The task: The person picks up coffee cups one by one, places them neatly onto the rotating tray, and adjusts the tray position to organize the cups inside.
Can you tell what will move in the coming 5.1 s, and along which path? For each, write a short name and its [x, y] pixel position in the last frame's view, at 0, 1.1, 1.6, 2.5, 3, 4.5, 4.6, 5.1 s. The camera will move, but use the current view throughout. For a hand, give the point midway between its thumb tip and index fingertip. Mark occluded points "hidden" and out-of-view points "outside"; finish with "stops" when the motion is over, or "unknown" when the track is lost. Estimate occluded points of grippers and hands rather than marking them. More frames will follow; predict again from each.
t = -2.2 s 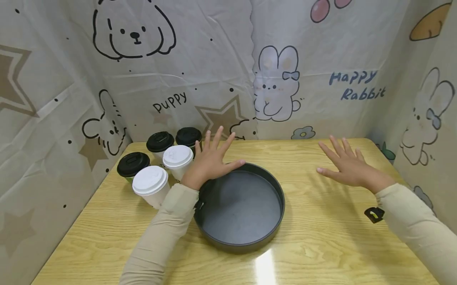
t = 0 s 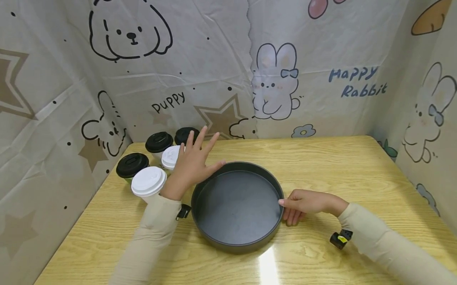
white coffee cup with white lid: [150, 187] [157, 188] [157, 187] [160, 181] [200, 185] [255, 216] stops
left hand: [217, 147] [158, 173] [158, 178] [162, 174] [202, 183] [259, 216] stops

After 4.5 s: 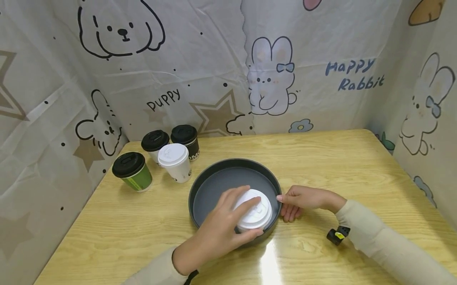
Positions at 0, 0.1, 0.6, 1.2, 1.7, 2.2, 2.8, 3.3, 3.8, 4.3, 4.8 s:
white coffee cup with white lid: [252, 213] [252, 213] [252, 213] [251, 212] [251, 212] [253, 211] [262, 202] [264, 199] [264, 198] [264, 199] [266, 189]
left hand: [256, 213] [256, 214] [255, 213] [220, 200] [196, 203] [195, 206] [202, 226] [202, 218] [194, 200] [195, 202] [201, 216]
right hand: [274, 205] [274, 205] [274, 204] [274, 206] [271, 216] [272, 213] [275, 197] [276, 193] [276, 221] [267, 227] [273, 212]

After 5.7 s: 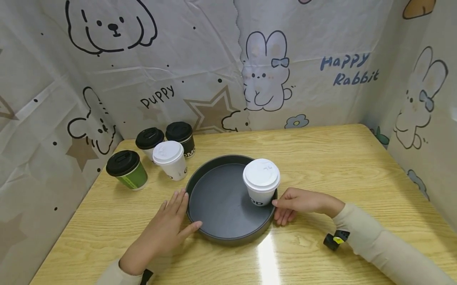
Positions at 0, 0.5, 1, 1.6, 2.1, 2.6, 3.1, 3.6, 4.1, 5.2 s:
white coffee cup with white lid: [171, 160] [171, 160] [171, 160] [171, 160] [173, 160] [173, 160] [173, 159] [176, 155] [198, 174] [246, 207]

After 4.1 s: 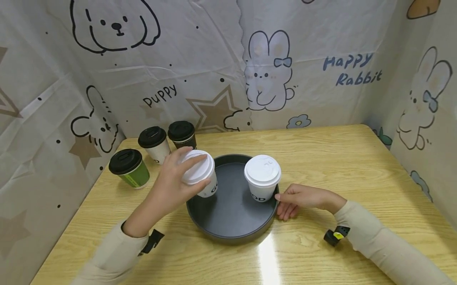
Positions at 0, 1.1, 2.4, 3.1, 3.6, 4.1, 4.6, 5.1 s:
white coffee cup with white lid: [262, 178] [262, 178] [262, 178] [262, 178] [262, 178] [262, 175] [258, 168] [252, 161]
white coffee cup with white lid: [200, 173] [248, 206] [250, 208] [248, 208] [248, 208] [249, 207] [255, 202] [261, 194]
left hand: [204, 169] [254, 208] [256, 208] [207, 190] [189, 195] unknown
right hand: [271, 204] [271, 203] [271, 204] [271, 205] [265, 220] [264, 220] [270, 210] [274, 196]

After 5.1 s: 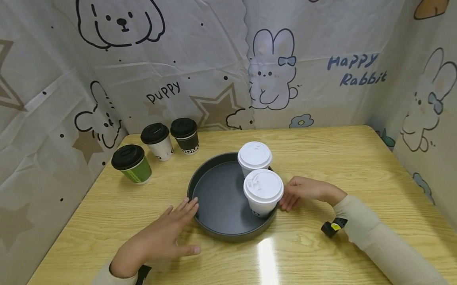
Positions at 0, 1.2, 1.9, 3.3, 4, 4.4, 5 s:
white coffee cup with white lid: [254, 160] [254, 159] [242, 157] stops
white coffee cup with white lid: [263, 192] [264, 191] [265, 179] stops
right hand: [275, 195] [266, 219] [273, 202] stops

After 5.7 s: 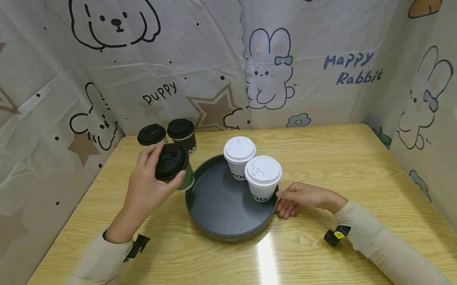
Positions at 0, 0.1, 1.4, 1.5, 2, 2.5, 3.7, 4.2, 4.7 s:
white coffee cup with white lid: [239, 158] [239, 158] [239, 158] [239, 158] [239, 158] [239, 158] [239, 158] [234, 157] [222, 159]
white coffee cup with white lid: [263, 179] [263, 179] [263, 179] [263, 179] [263, 179] [263, 179] [263, 177] [261, 170] [254, 160]
green coffee cup with black lid: [174, 167] [186, 172] [247, 206] [246, 206] [246, 206] [246, 206] [246, 207] [251, 204] [261, 193]
left hand: [171, 157] [185, 163] [248, 200] stops
right hand: [271, 201] [271, 201] [271, 201] [271, 201] [271, 201] [271, 201] [265, 217] [269, 209] [272, 192]

